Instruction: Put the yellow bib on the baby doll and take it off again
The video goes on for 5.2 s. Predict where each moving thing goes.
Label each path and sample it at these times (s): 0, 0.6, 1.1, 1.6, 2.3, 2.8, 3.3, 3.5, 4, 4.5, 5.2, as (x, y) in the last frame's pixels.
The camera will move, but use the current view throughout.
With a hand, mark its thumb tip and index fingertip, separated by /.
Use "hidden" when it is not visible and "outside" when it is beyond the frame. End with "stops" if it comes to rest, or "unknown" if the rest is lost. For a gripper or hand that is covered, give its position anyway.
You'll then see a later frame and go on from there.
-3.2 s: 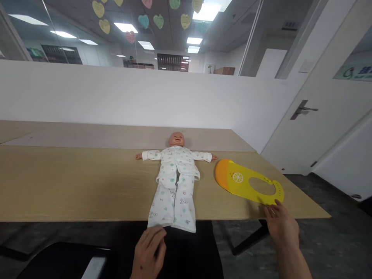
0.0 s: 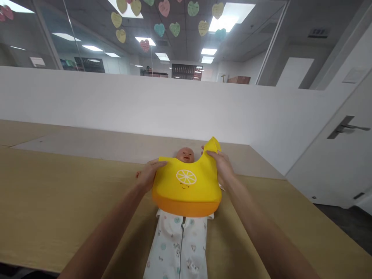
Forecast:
yellow bib with orange pocket: (187, 183) (184, 182) (184, 185) (184, 186) (185, 188) (184, 189) (184, 189) stops
baby doll in white pajamas: (184, 220) (184, 220) (184, 220) (184, 203) (186, 158) stops
left hand: (168, 164)/(171, 163) (174, 161)/(174, 162) (176, 159)/(176, 159) (174, 160)/(179, 158) (174, 157)/(179, 154) (175, 156)/(179, 156) (178, 161)/(180, 157) (178, 160)/(180, 156) (176, 162)/(176, 153) (177, 162)/(177, 154) (176, 158)/(178, 156)
right hand: (206, 153)/(203, 148) (198, 158)/(198, 159) (197, 158)/(197, 159) (196, 161)/(197, 161) (189, 162)/(189, 162) (189, 162)/(189, 161) (188, 158)/(188, 159) stops

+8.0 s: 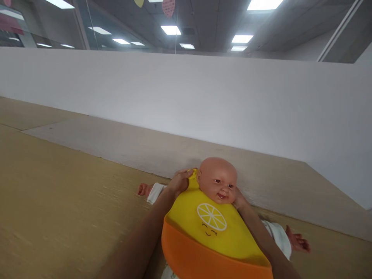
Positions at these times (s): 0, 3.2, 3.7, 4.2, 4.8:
baby doll in white pajamas: (218, 182) (219, 182) (218, 180) (214, 180) outside
left hand: (196, 171)/(198, 171) (199, 175)/(194, 180) (195, 173)/(197, 170) (191, 177)/(198, 179) (192, 177)/(196, 179)

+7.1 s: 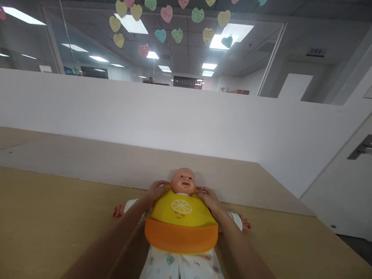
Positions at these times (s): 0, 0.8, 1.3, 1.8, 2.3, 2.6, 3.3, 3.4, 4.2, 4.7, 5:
left hand: (169, 190)/(171, 186) (171, 187)/(170, 189) (148, 200)/(153, 194) (131, 214)/(142, 206) (126, 219)/(135, 202) (129, 214)/(137, 198) (129, 215)/(138, 198) (128, 216)/(138, 200) (127, 214)/(137, 202) (128, 216)/(137, 206) (129, 218)/(138, 204)
right hand: (196, 196)/(195, 190) (198, 191)/(198, 187) (216, 206)/(215, 201) (226, 231)/(221, 220) (231, 234)/(233, 218) (231, 237)/(235, 219) (234, 237)/(237, 219) (234, 236)/(237, 219) (236, 234)/(225, 217) (238, 236)/(223, 219) (232, 235)/(223, 219)

